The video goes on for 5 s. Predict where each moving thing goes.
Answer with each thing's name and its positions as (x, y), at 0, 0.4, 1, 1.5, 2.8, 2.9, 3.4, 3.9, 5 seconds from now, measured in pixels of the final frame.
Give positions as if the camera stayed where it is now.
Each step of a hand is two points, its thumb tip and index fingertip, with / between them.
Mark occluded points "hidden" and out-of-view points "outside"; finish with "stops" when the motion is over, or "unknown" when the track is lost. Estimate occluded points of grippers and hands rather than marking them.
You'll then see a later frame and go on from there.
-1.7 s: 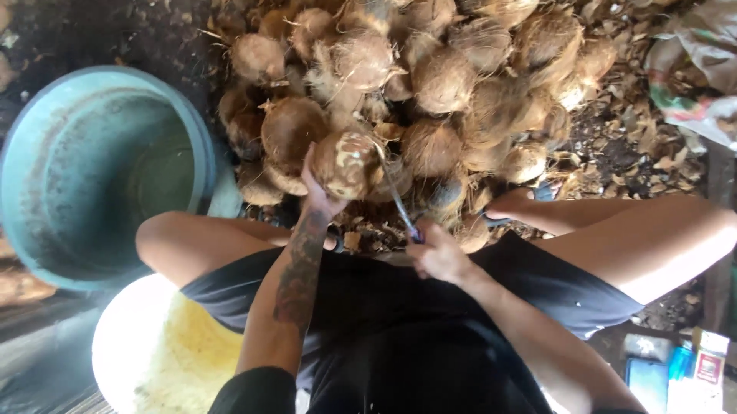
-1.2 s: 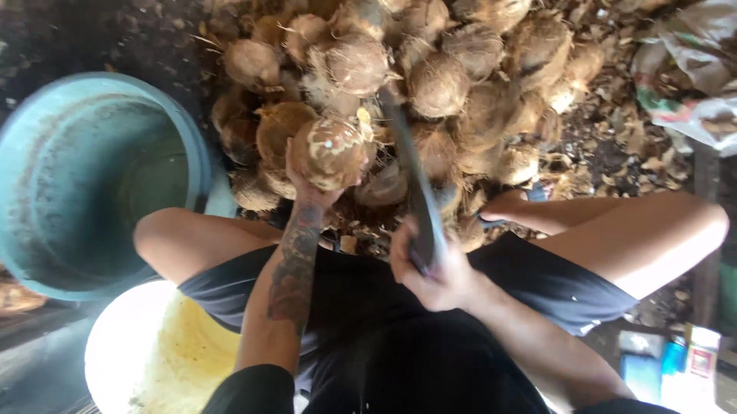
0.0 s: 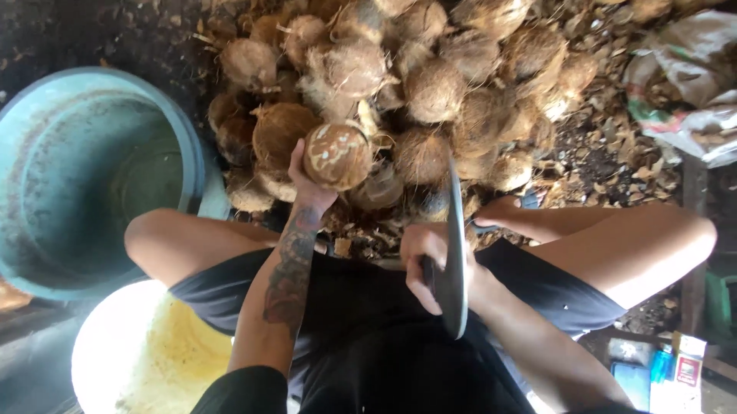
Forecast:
partly shelled coconut with white patches: (337, 156) (339, 161) (337, 160) (354, 160) (352, 160) (349, 158) (342, 164) stops
curved machete: (455, 247) (410, 194) (418, 191) (404, 217) (407, 207) (407, 195) (422, 224) (395, 199) (425, 229)
left hand: (302, 135)/(330, 129) (295, 137)/(332, 127) (265, 147)/(317, 115) (320, 140)/(336, 141) (321, 135)/(336, 129) (311, 139)/(337, 131) (306, 134)/(333, 130) (329, 134)/(342, 142) (313, 142)/(338, 142)
right hand: (406, 260)/(407, 261) (416, 242)/(417, 248) (413, 241)/(415, 244) (402, 256)/(407, 243) (406, 244)/(411, 249) (412, 241)/(418, 243) (421, 247)/(424, 273) (417, 241)/(413, 235) (417, 247)/(415, 245)

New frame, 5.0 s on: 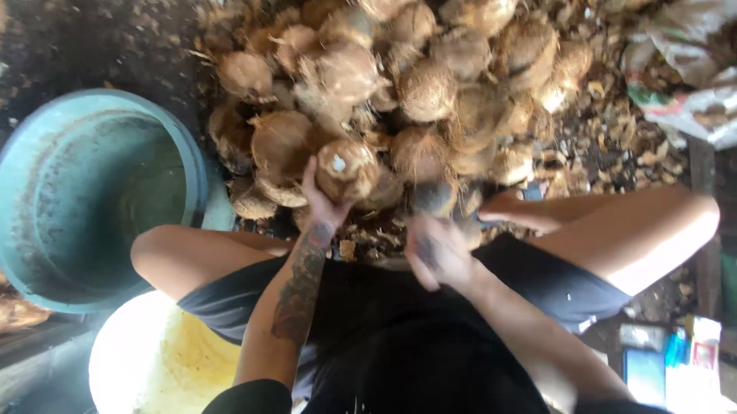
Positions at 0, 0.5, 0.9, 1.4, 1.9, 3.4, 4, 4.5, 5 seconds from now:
curved machete: (428, 230) (526, 255) (428, 197) (420, 202) (451, 229) (539, 303) (538, 302) (534, 231) (426, 179)
left hand: (310, 151)/(337, 149) (309, 150)/(336, 152) (307, 153)/(341, 148) (294, 160)/(332, 144) (323, 146)/(337, 152) (322, 150)/(346, 152) (317, 153)/(338, 155) (312, 151)/(331, 147) (296, 147)/(323, 142)
right hand: (421, 248)/(419, 247) (423, 251)/(430, 252) (417, 234)/(421, 251) (415, 247)/(420, 255) (393, 224)/(395, 217) (425, 254)/(433, 259) (421, 244)/(426, 242) (426, 245)/(433, 250) (426, 237)/(427, 241)

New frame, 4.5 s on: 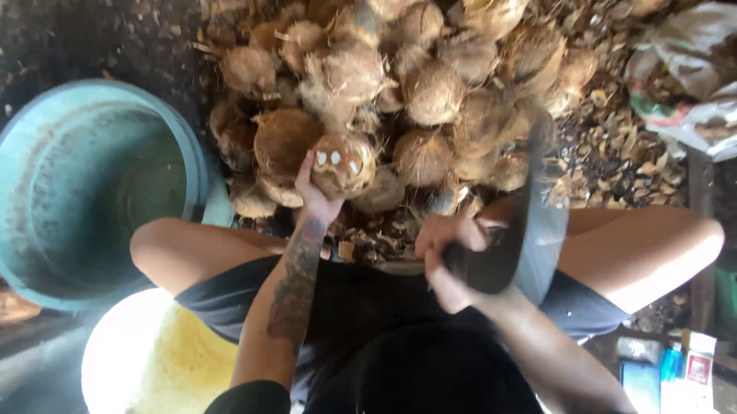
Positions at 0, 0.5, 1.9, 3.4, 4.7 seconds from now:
curved machete: (530, 236) (422, 180) (574, 298) (572, 338) (463, 245)
left hand: (307, 148)/(326, 145) (291, 144)/(318, 140) (317, 146)/(335, 150) (324, 146)/(343, 152) (310, 152)/(333, 152)
right hand: (421, 248)/(429, 252) (421, 239)/(422, 243) (413, 251)/(422, 250) (422, 270)/(417, 270) (404, 236)/(404, 233)

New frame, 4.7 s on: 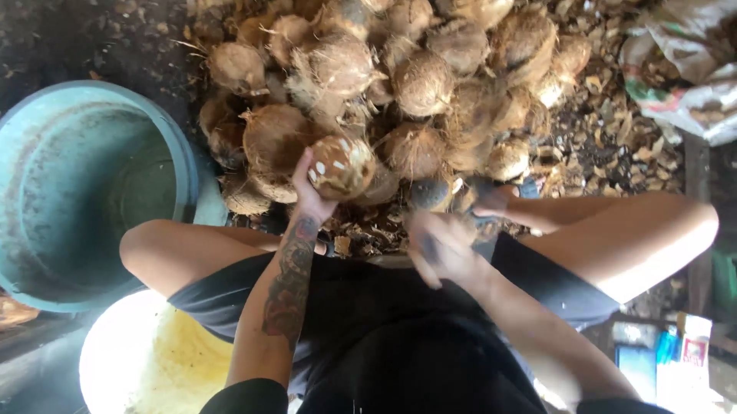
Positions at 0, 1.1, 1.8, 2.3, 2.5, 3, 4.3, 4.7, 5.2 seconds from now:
curved machete: (461, 236) (435, 196) (407, 196) (406, 182) (419, 188) (407, 195) (418, 189) (403, 208) (509, 279)
left hand: (305, 143)/(330, 143) (320, 143)/(340, 144) (301, 146)/(329, 141) (296, 137)/(330, 132) (303, 141)/(330, 142) (310, 146)/(333, 142) (306, 143)/(336, 140) (306, 140)/(332, 135) (330, 142)/(344, 144)
right hand: (401, 227)/(402, 225) (419, 239)/(417, 233) (410, 236)/(409, 235) (411, 224)/(418, 236) (410, 234)/(411, 239) (403, 238)/(403, 238) (418, 227)/(413, 232) (409, 236)/(410, 236) (409, 249)/(416, 243)

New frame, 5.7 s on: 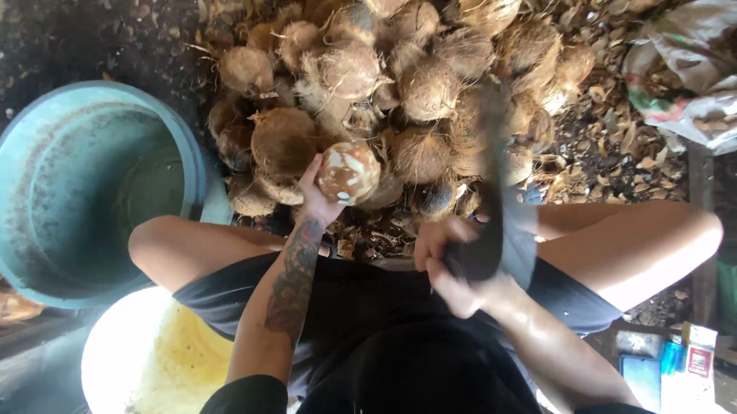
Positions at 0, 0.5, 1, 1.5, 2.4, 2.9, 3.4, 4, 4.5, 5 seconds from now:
partly shelled coconut with white patches: (349, 174) (348, 177) (350, 174) (350, 164) (336, 162) (348, 178) (346, 168) (359, 173) (369, 188) (369, 203)
curved machete: (495, 213) (463, 189) (393, 206) (385, 216) (425, 191) (411, 203) (408, 196) (396, 182) (394, 207) (443, 148)
left hand: (319, 149)/(342, 150) (312, 147)/(335, 144) (318, 147)/(340, 144) (320, 139)/(342, 137) (295, 142)/(327, 133) (314, 146)/(341, 147) (292, 144)/(334, 133) (335, 157)/(356, 147) (339, 168)/(364, 165) (345, 185)/(373, 168)
right hand: (424, 259)/(428, 264) (437, 235)/(439, 240) (407, 258)/(410, 260) (377, 259)/(378, 249) (416, 246)/(418, 234) (418, 246)/(423, 251) (417, 242)/(423, 239) (422, 219)/(417, 212) (427, 212)/(413, 200) (448, 186)/(445, 176)

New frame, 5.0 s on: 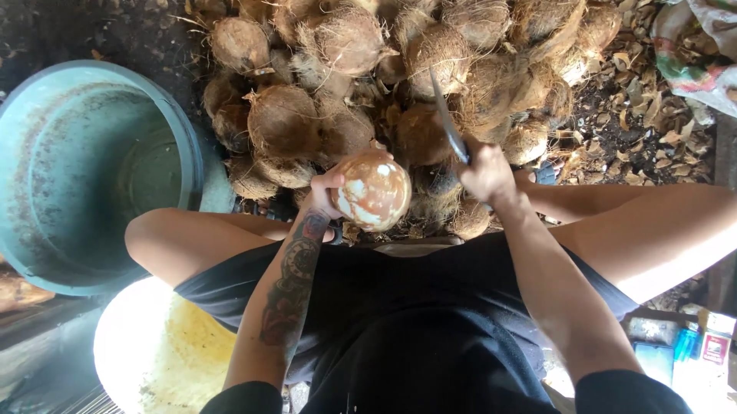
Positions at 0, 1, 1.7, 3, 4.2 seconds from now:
partly shelled coconut with white patches: (371, 191) (364, 205) (363, 191) (359, 163) (349, 149)
curved machete: (450, 129) (461, 129) (401, 161) (438, 173) (433, 210)
left hand: (345, 173)/(375, 154) (339, 167)/(314, 144) (346, 186)/(381, 149) (319, 143)/(352, 129) (308, 132)/(327, 119)
right hand: (455, 170)/(452, 160) (443, 178)/(439, 165) (421, 187)/(417, 173) (429, 195)/(426, 192) (411, 220)/(414, 219)

